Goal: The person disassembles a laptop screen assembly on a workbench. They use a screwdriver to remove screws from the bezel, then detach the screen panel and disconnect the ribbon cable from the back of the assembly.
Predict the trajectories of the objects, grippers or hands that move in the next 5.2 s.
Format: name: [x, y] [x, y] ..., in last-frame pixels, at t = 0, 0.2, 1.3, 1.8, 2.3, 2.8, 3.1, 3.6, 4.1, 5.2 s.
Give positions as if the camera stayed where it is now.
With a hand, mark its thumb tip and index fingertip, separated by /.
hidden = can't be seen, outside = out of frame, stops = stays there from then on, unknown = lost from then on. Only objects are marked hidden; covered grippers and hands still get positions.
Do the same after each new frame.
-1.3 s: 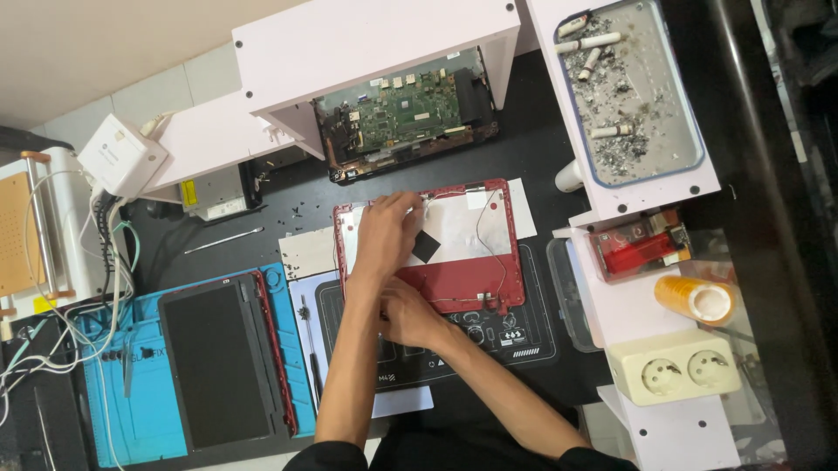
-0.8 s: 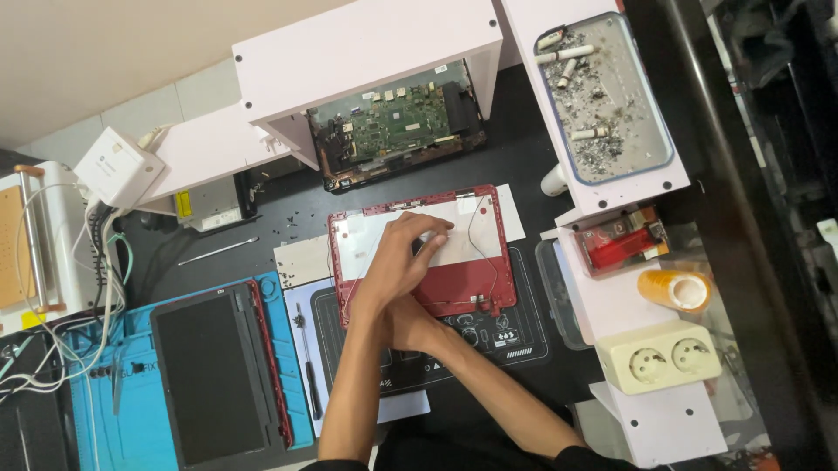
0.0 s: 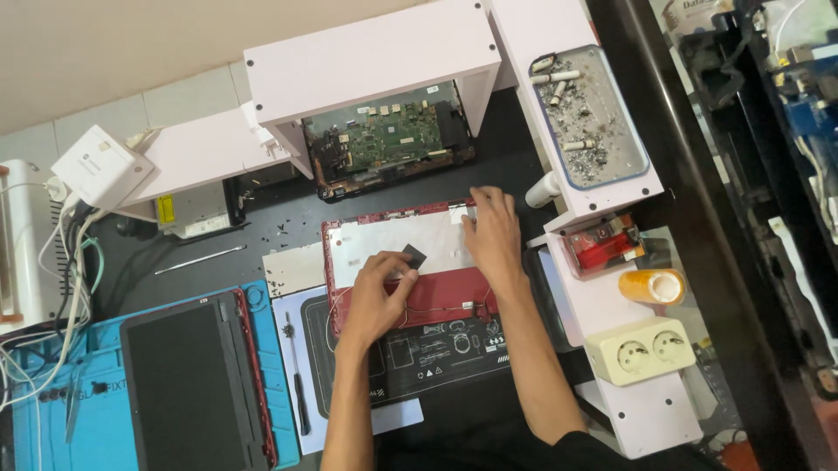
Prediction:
thin white and black antenna wires: [418, 271] [412, 271] [419, 268] [419, 268] [418, 267] [418, 264] [418, 261] [417, 258] [409, 264] [398, 275]
left hand: [413, 273]/[408, 274] [406, 267]/[406, 268] [410, 280]/[409, 285] [409, 282]/[410, 282] [409, 283]/[409, 284] [408, 280]/[410, 283] [410, 278]/[412, 284] [411, 275]/[411, 283] [408, 270]/[407, 276] [378, 272]/[387, 243]
right hand: [465, 218]/[474, 191] [473, 218]/[471, 205] [444, 211]/[446, 212] [447, 218]/[447, 216] [437, 213]/[442, 215] [429, 227]/[432, 228] [423, 234]/[426, 233] [423, 241]/[423, 238] [416, 269]/[414, 266] [426, 304]/[419, 268]

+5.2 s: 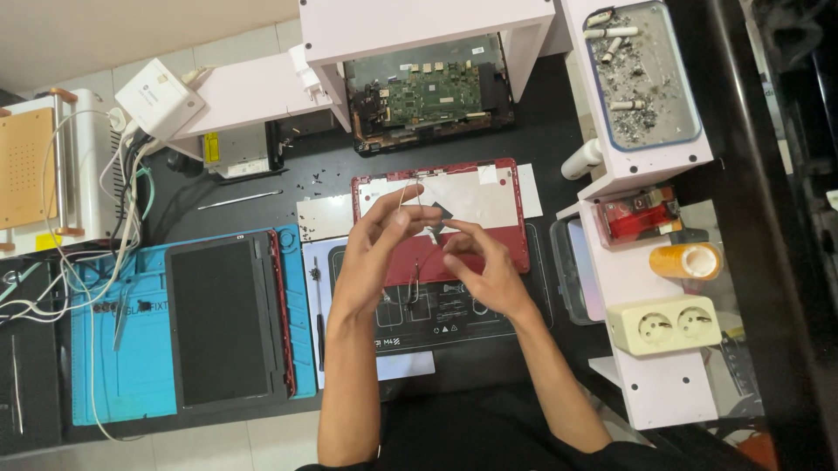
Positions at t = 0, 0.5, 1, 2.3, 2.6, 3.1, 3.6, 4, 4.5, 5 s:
red laptop screen back cover: [440, 225] [440, 225] [440, 225] [440, 225] [440, 225] [444, 229] [441, 227] [392, 251] [254, 320] [228, 326]
thin white and black antenna wires: [426, 226] [427, 228] [441, 223] [439, 213] [440, 225] stops
left hand: [407, 213]/[418, 190] [429, 240]/[440, 224] [440, 246]/[447, 233] [393, 220]/[393, 223] [390, 232]/[387, 241] [361, 236]/[353, 236] [353, 242]/[349, 229] [303, 310]/[297, 299] [248, 416]/[240, 412] [245, 413]/[239, 410]
right hand: [449, 261]/[446, 225] [434, 279]/[433, 245] [438, 242]/[424, 212] [475, 212]/[476, 204] [474, 217]/[475, 205] [520, 222]/[535, 199] [523, 239]/[530, 208] [475, 229]/[474, 195] [267, 242]/[244, 230] [227, 249]/[201, 244]

